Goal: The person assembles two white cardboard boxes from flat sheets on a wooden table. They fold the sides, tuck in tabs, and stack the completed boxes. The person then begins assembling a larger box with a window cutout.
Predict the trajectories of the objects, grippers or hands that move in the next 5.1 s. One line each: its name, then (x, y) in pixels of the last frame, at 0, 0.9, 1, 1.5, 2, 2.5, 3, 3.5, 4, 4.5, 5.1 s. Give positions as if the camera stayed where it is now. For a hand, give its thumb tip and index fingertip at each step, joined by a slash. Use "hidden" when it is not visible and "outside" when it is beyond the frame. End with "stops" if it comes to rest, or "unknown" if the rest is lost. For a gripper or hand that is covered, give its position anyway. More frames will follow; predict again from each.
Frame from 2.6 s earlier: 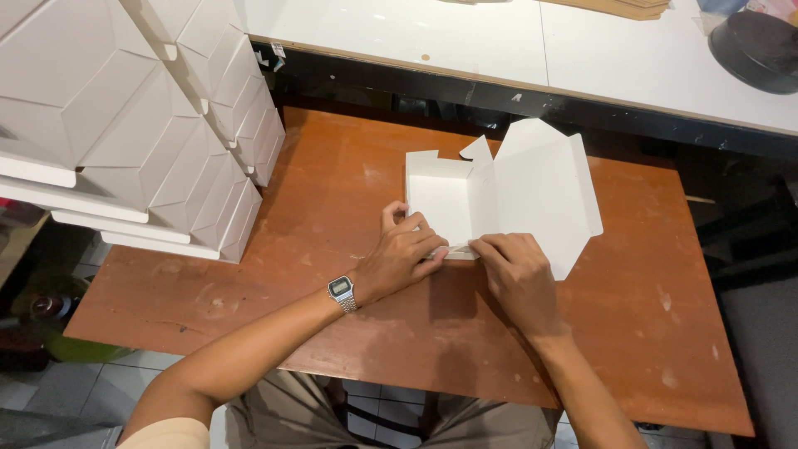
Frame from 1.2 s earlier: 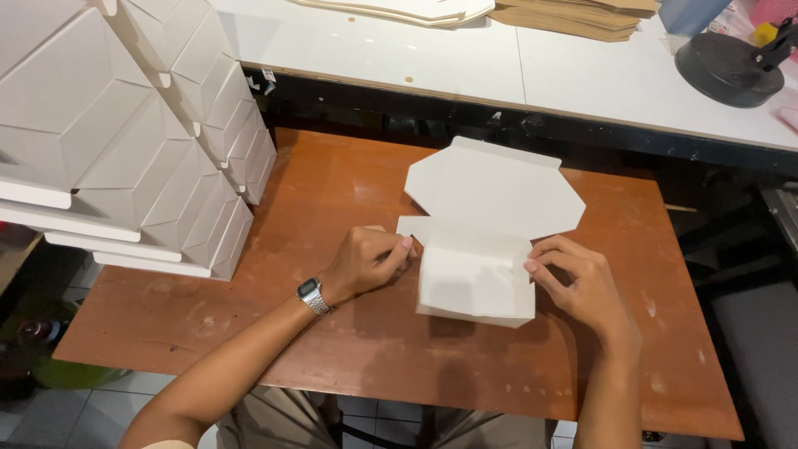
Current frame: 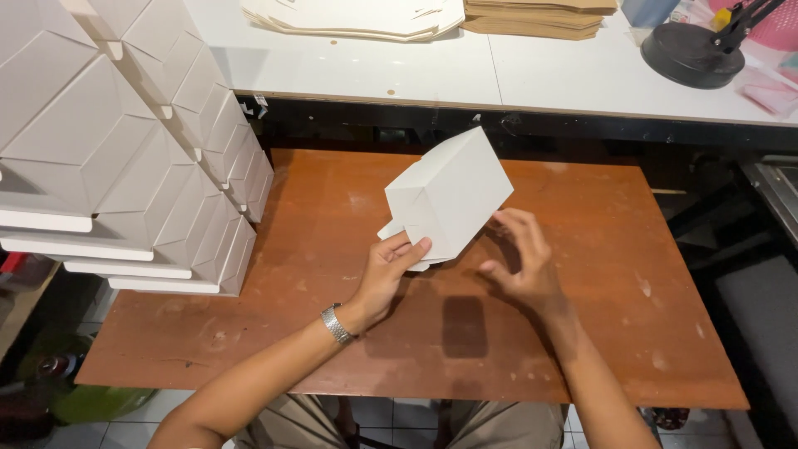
small white cardboard box: (449, 200) (429, 245) (428, 244) (416, 256) (410, 249) stops
left hand: (430, 237)/(437, 226) (455, 254)/(474, 239) (451, 248)/(461, 244) (452, 241)/(443, 234) (437, 258)/(431, 252) (440, 264)/(435, 258) (445, 260)/(439, 251) (449, 261)/(443, 251) (450, 266)/(440, 257) (450, 266)/(439, 261) (449, 274)/(442, 275)
right hand: (474, 269)/(493, 214) (449, 287)/(456, 215) (458, 287)/(458, 223) (474, 253)/(479, 230) (462, 286)/(460, 257) (461, 285)/(460, 253) (463, 286)/(459, 253) (463, 285)/(460, 253) (460, 280)/(458, 250) (457, 286)/(461, 254) (456, 279)/(461, 262)

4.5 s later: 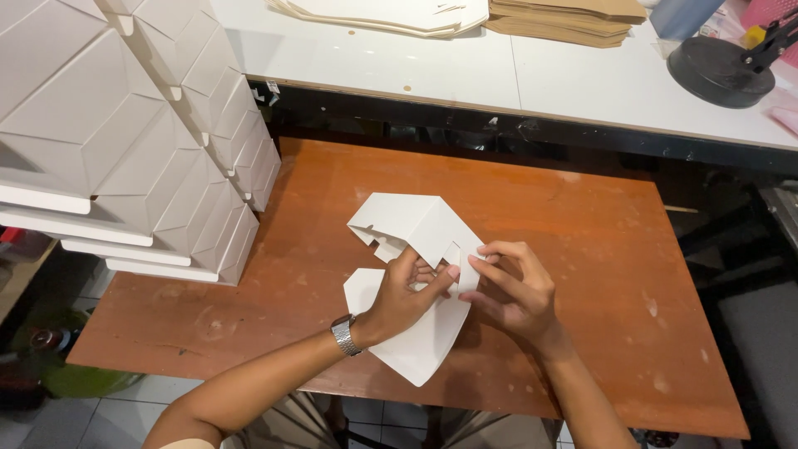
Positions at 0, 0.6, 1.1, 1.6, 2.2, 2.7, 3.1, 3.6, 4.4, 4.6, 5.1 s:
small white cardboard box: (418, 249) (416, 255) (419, 254) (462, 246) (465, 315) (458, 225) (463, 241) (462, 242) (453, 242) (446, 239) (436, 239)
left hand: (456, 272)/(444, 265) (454, 280)/(447, 280) (458, 284)/(455, 281) (393, 196)/(403, 182) (436, 244)/(447, 247) (398, 209)/(412, 199) (407, 223)/(400, 212) (418, 228)/(409, 208) (392, 213)/(403, 182) (393, 208)/(402, 181) (384, 202)/(394, 187)
right hand: (461, 293)/(468, 261) (461, 286)/(468, 269) (465, 281)/(479, 250) (517, 225)/(507, 221) (517, 227)/(498, 228) (561, 243)/(518, 213) (522, 235)/(530, 213) (512, 238)/(519, 220) (515, 234)/(511, 235) (517, 240)/(529, 212) (502, 243)/(501, 213)

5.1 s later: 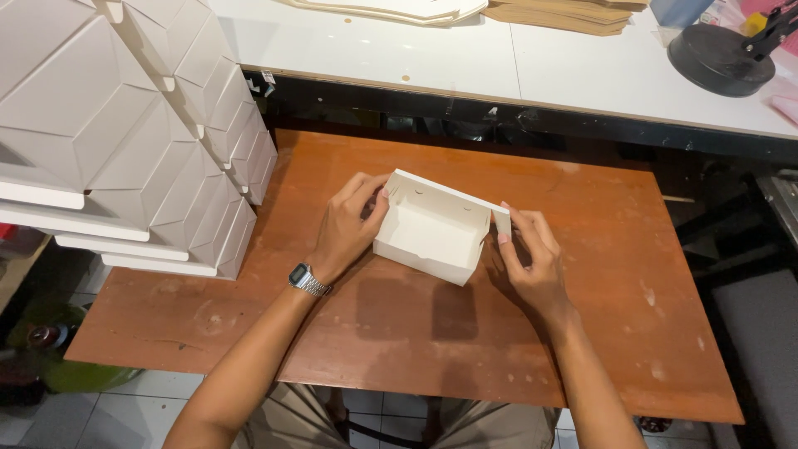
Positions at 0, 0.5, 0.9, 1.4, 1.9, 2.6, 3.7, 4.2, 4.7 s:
small white cardboard box: (436, 231) (437, 229) (441, 224) (442, 223) (443, 222) (442, 223) (447, 234) (445, 257) (451, 274)
left hand: (384, 193)/(393, 178) (384, 204)/(390, 195) (395, 210)/(399, 196) (397, 212)/(402, 196) (389, 233)/(405, 191) (396, 252)/(403, 194) (411, 220)/(410, 194) (415, 242)/(418, 201) (437, 301)/(439, 258)
right hand: (502, 234)/(501, 204) (497, 240)/(492, 214) (486, 244)/(491, 218) (486, 245)/(491, 223) (488, 254)/(488, 229) (482, 286)/(490, 232) (454, 307)/(492, 211) (461, 298)/(490, 228) (479, 264)/(461, 247)

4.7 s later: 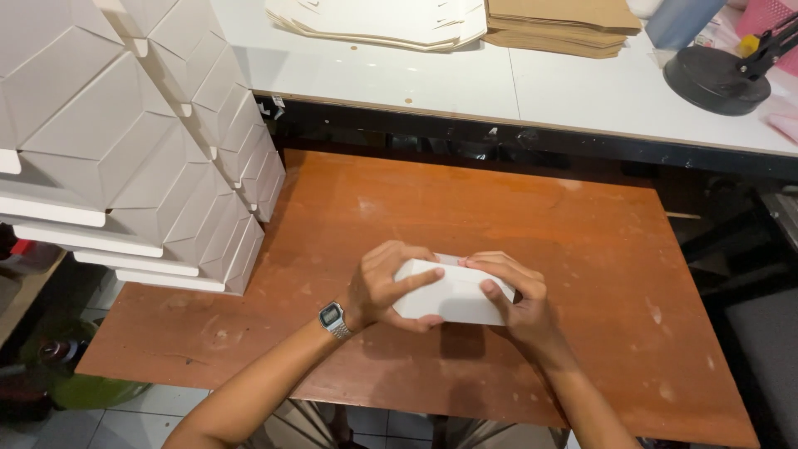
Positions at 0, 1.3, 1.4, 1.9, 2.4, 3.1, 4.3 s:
small white cardboard box: (455, 292) (486, 247) (485, 239) (471, 221) (511, 257) (464, 201) (426, 227)
left hand: (442, 319)/(443, 275) (457, 283)/(415, 210) (452, 276)/(417, 209) (441, 258)/(415, 208) (475, 312)/(503, 311) (423, 232)/(405, 198) (394, 283)/(364, 198)
right hand: (482, 281)/(464, 265) (518, 257)/(531, 222) (520, 256)/(528, 223) (544, 241)/(519, 214) (512, 230)/(496, 214) (527, 247)/(516, 217) (473, 311)/(477, 271)

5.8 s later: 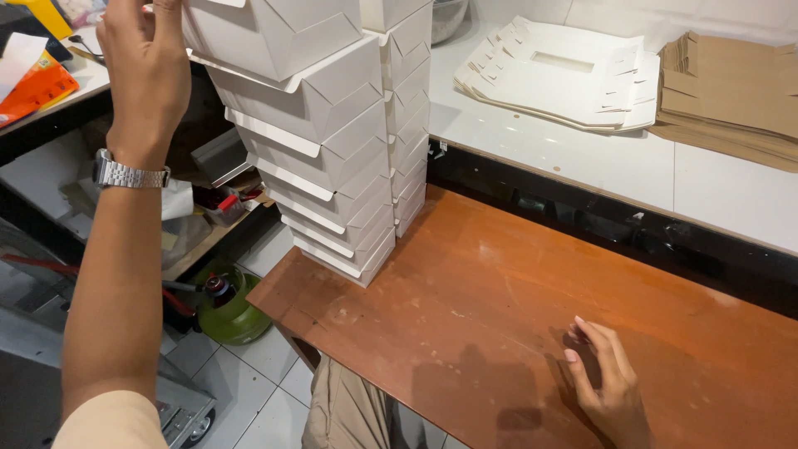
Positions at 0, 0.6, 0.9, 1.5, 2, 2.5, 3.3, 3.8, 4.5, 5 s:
small white cardboard box: (272, 31) (293, 32) stops
bunch of flat white box sheets with window cutout: (561, 69) (561, 69) (561, 69) (561, 69) (561, 69) (561, 69) (560, 69) (557, 72) (553, 72) (579, 69)
left hand: outside/(173, 11) outside/(184, 26) outside/(190, 14) (149, 20)/outside (524, 294)/(513, 291) (519, 269)/(517, 268) (526, 281)/(517, 283) (518, 277)/(513, 280) stops
right hand: (571, 354)/(575, 323) (574, 352)/(577, 321) (575, 352)/(577, 320) (575, 351)/(577, 320) (582, 335)/(582, 315) (566, 241)/(571, 250) (540, 112)/(553, 109) (541, 112)/(557, 104) (563, 113)/(548, 99) (622, 105)/(602, 79)

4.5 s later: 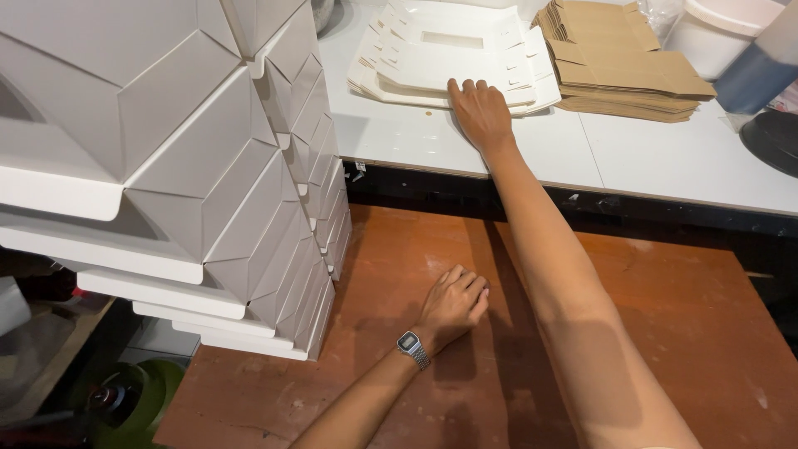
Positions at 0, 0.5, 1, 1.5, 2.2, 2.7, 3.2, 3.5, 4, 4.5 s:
bunch of flat white box sheets with window cutout: (449, 52) (481, 48) (634, 61) (544, 289) (585, 302) (709, 326) (720, 317) (726, 329) (742, 334) (737, 332)
left hand: (484, 291)/(480, 294) (483, 287)/(482, 289) (485, 272)/(499, 283) (424, 241)/(483, 248) (474, 261)/(473, 249) (488, 281)/(485, 262) (493, 285)/(494, 269) (495, 288)/(497, 276) (496, 292)/(498, 282) (494, 294)/(497, 284)
right hand: (476, 98)/(458, 85) (544, 86)/(522, 61) outside (718, 286)/(695, 267) (689, 308)/(688, 287) (770, 397)/outside (674, 365)/(673, 352) (680, 359)/(677, 367) (667, 361)/(686, 355) (718, 355)/(709, 358)

